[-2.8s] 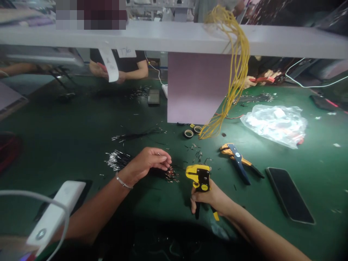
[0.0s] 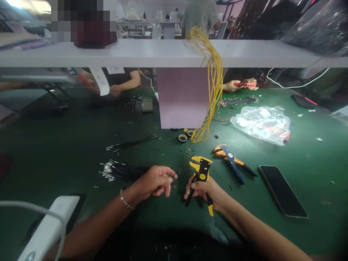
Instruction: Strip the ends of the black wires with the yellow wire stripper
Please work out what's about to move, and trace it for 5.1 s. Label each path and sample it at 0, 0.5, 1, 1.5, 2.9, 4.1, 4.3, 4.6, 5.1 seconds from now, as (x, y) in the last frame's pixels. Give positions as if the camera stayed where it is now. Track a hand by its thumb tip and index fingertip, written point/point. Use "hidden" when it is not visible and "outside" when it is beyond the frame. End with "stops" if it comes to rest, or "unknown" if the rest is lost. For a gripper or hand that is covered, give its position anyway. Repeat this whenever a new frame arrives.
yellow and black wire stripper: (202, 176) (200, 179) (199, 181) (199, 183) (199, 185) (194, 185) (196, 190) (197, 194) (200, 192)
thin black wire with metal terminal: (172, 181) (173, 182) (174, 185) (175, 189) (172, 186) (168, 187) stops
left hand: (173, 181)/(176, 180) (173, 181)/(177, 180) (175, 186)/(182, 180) (178, 193)/(185, 188) (170, 189)/(183, 184) (167, 190)/(178, 191) stops
right hand: (192, 187)/(190, 184) (191, 191)/(188, 188) (190, 193)/(187, 190) (190, 196)/(187, 194) (191, 200)/(187, 200) (188, 196)/(188, 198) (189, 196)/(195, 201) (190, 197)/(208, 204) (197, 185)/(208, 190)

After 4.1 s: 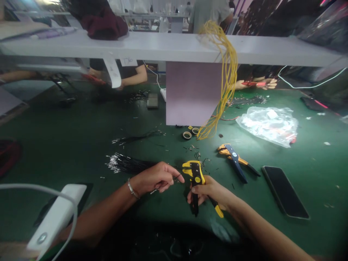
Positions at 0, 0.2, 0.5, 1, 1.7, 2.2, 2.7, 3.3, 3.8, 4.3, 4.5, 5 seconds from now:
yellow and black wire stripper: (198, 181) (199, 186) (200, 189) (203, 187) stops
thin black wire with metal terminal: (172, 181) (173, 182) (173, 183) (173, 182) (178, 180) (182, 177) (180, 170) (180, 180) (172, 162) (175, 161) (174, 159) (180, 169)
left hand: (171, 183)/(183, 185) (171, 185)/(183, 187) (171, 185)/(183, 187) (171, 184)/(182, 187) (172, 185)/(182, 188) (176, 170)/(179, 175) (180, 168)/(184, 172) (186, 186)/(187, 194) (169, 157)/(171, 160) (168, 159)/(170, 159) (169, 158)/(171, 159) (180, 174)/(183, 170)
right hand: (191, 190)/(192, 192) (192, 190)/(197, 195) (193, 191)/(211, 199) (200, 181)/(210, 186) (187, 180)/(182, 185) (189, 180)/(185, 182) (184, 182)/(182, 186) (185, 178)/(190, 187) (195, 162)/(189, 159) (190, 164)/(187, 163) (193, 158)/(192, 158) (181, 171)/(184, 179)

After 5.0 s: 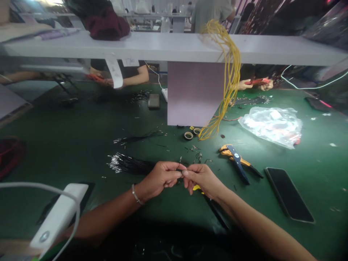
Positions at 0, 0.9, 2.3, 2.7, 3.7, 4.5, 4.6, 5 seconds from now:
thin black wire with metal terminal: (181, 170) (181, 169) (182, 174) (184, 163) (179, 174) (188, 169) (188, 169) (189, 166)
left hand: (181, 174)/(185, 171) (183, 170)/(188, 171) (182, 173)/(181, 175) (177, 161)/(175, 165) (175, 162)/(170, 166) (177, 165)/(181, 165) (180, 170)/(182, 174) (180, 171)/(180, 176)
right hand: (183, 172)/(185, 180) (181, 174)/(182, 176) (185, 181)/(185, 182) (191, 161)/(195, 169) (179, 179)/(180, 178) (192, 172)/(193, 174) (192, 171)/(193, 173) (197, 167)/(198, 170)

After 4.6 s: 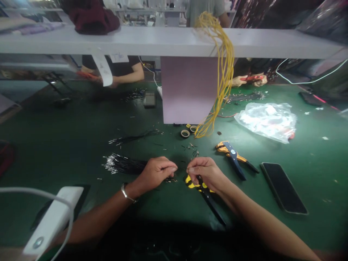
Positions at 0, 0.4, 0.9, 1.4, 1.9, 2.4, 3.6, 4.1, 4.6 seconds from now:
yellow and black wire stripper: (204, 188) (204, 188) (205, 187) (205, 181) (192, 169) (184, 170) (187, 168) (186, 169) (194, 169)
thin black wire with metal terminal: (184, 168) (185, 165) (174, 167) (174, 166) (175, 166) (172, 165) (168, 169) (166, 170) (173, 165)
left hand: (176, 169)/(178, 173) (176, 170)/(176, 175) (175, 167)/(174, 169) (175, 166)/(176, 168) (177, 166)/(178, 164) (175, 163)/(175, 162) (173, 163)/(173, 168) stops
right hand: (189, 170)/(189, 172) (193, 165)/(194, 168) (203, 197)/(205, 182) (207, 183)/(199, 183) (189, 172)/(191, 167) (182, 183)/(180, 170) (184, 181)/(179, 175) (184, 182)/(179, 178) (188, 187)/(179, 173)

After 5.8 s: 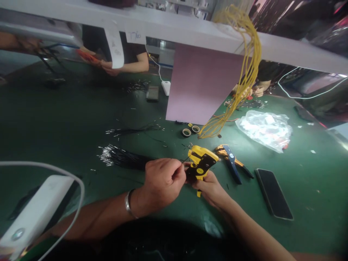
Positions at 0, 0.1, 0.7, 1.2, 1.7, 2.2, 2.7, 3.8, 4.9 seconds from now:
yellow and black wire stripper: (200, 169) (200, 168) (202, 165) (197, 166) (195, 166) (192, 167) (188, 167) (191, 166) (190, 166)
thin black wire with metal terminal: (183, 163) (182, 163) (176, 154) (185, 165) (186, 168) (184, 167) (181, 166) (184, 166) (184, 167)
left hand: (176, 165)/(179, 178) (176, 165)/(178, 176) (174, 157)/(174, 166) (186, 168)/(184, 176) (186, 171)/(190, 171) (184, 168)/(188, 169) (181, 168)/(185, 174) (182, 168)/(187, 168) (182, 167)/(189, 168)
right hand: (193, 187)/(184, 169) (192, 187)/(183, 170) (194, 183)/(185, 160) (190, 180)/(183, 169) (191, 173)/(188, 173) (190, 182)/(184, 164) (190, 180)/(187, 165) (190, 174)/(191, 174) (188, 174)/(188, 174)

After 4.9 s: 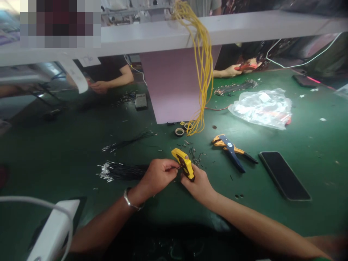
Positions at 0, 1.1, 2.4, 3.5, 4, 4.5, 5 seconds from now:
yellow and black wire stripper: (185, 167) (201, 162) (185, 180) (186, 181) (186, 181) (186, 179) (190, 178)
thin black wire with metal terminal: (177, 169) (168, 158) (165, 171) stops
left hand: (175, 170)/(183, 169) (167, 162)/(170, 153) (165, 173)/(168, 174) (164, 173)/(168, 175) (164, 172)/(167, 174) stops
right hand: (184, 175)/(184, 175) (190, 170)/(189, 164) (181, 197)/(178, 195) (179, 196)/(182, 199) (178, 195)/(182, 198) (180, 192)/(183, 196) (182, 191)/(185, 198)

